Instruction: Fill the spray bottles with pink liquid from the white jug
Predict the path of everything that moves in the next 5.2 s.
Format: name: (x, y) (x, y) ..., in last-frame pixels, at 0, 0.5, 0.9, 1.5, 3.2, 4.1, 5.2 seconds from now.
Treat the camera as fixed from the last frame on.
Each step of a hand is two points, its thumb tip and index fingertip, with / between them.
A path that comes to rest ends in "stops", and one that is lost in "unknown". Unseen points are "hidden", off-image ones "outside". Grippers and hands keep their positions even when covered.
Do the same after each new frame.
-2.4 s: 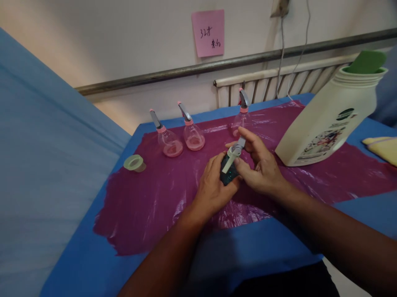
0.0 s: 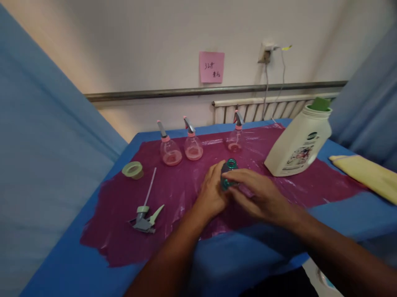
white jug with green spout: (300, 142) (300, 142) (300, 141) (314, 138) (296, 146) hidden (305, 142)
right hand: (233, 191)/(221, 180) (308, 147)/(321, 140) (300, 148)/(301, 147) (322, 132)/(323, 133) (307, 124)/(313, 123) unknown

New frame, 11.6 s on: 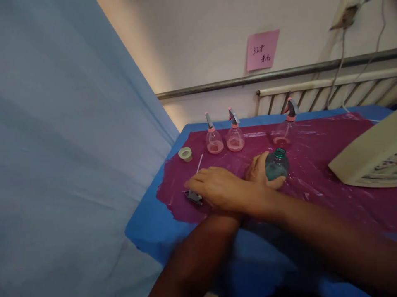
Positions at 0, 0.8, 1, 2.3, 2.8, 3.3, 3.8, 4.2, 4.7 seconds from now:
teal translucent bottle: (277, 167) (268, 172) (273, 164) (271, 164) (273, 165) stops
grey and green spray head: (195, 196) (239, 123) (356, 57) (282, 146) (274, 143) stops
left hand: (284, 179)/(270, 151) (280, 176)/(270, 150) (279, 176)/(268, 150) (279, 175)/(270, 150) (278, 174)/(277, 148) (278, 173)/(277, 147) (279, 173)/(276, 149) stops
right hand: (199, 192)/(191, 193) (239, 131)/(234, 117) (307, 84)/(324, 64) (276, 153)/(274, 146) (269, 153)/(282, 148) (283, 148)/(280, 130) (270, 151)/(278, 134) (280, 149)/(282, 128) (279, 150)/(281, 128)

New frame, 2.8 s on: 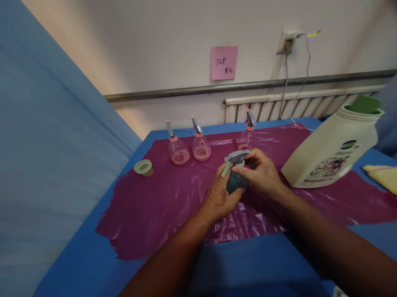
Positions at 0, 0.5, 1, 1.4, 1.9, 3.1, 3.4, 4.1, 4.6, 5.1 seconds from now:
teal translucent bottle: (236, 181) (237, 179) (236, 181) (236, 179) (237, 179) (237, 180) (237, 179) (238, 180) (236, 178) (226, 147)
grey and green spray head: (236, 158) (236, 158) (236, 157) (236, 157) (238, 157) (238, 155) (238, 155) (239, 155) (236, 149) (229, 124)
left hand: (242, 189)/(239, 163) (242, 188)/(239, 162) (243, 187)/(239, 163) (242, 188)/(235, 161) (243, 188)/(236, 162) (242, 188)/(233, 157) (243, 189)/(234, 158) (243, 190)/(232, 157) (226, 184)/(218, 156) (226, 181)/(229, 166)
right hand: (231, 169)/(243, 163) (242, 165)/(240, 145) (232, 167)/(239, 148) (240, 165)/(242, 143) (239, 166)/(241, 143) (233, 168)/(241, 149) (239, 167)/(240, 147) (236, 168)/(239, 152) (234, 159)/(235, 149) (224, 133)/(228, 121)

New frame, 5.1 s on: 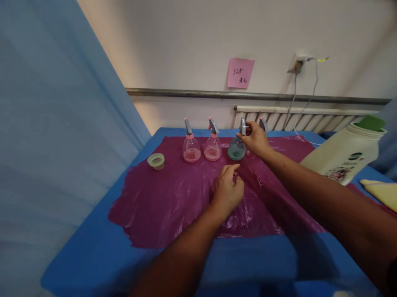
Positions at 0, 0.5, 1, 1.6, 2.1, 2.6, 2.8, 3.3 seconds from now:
pink translucent bottle: (259, 143) (259, 143) (257, 147) (249, 178) (246, 180) stops
grey and pink spray head: (264, 124) (265, 124) (267, 124) (255, 155) (250, 162) (255, 167) stops
left hand: (237, 179)/(241, 166) (240, 180)/(244, 168) (241, 179)/(245, 170) (253, 186)/(249, 166) (258, 184)/(253, 167) stops
right hand: (237, 134)/(241, 125) (251, 131)/(251, 119) (267, 129)/(267, 129) (255, 166)/(254, 158) (254, 169)/(259, 146) stops

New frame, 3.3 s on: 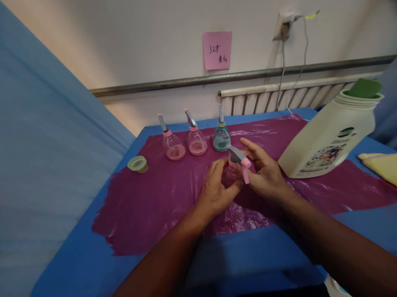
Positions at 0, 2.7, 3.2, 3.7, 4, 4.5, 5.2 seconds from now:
white jug with green spout: (330, 134) (330, 134) (319, 138) (323, 140) (326, 141) (320, 146) (322, 141)
grey and pink spray head: (239, 158) (153, 212) stops
left hand: (241, 181)/(234, 161) (238, 184)/(224, 156) (236, 182)/(223, 158) (236, 185)/(224, 157) (237, 184)/(224, 159) (238, 185)/(228, 158) (238, 186)/(230, 157)
right hand: (234, 167)/(239, 139) (325, 158)/(329, 147) (334, 137)/(344, 132) unknown

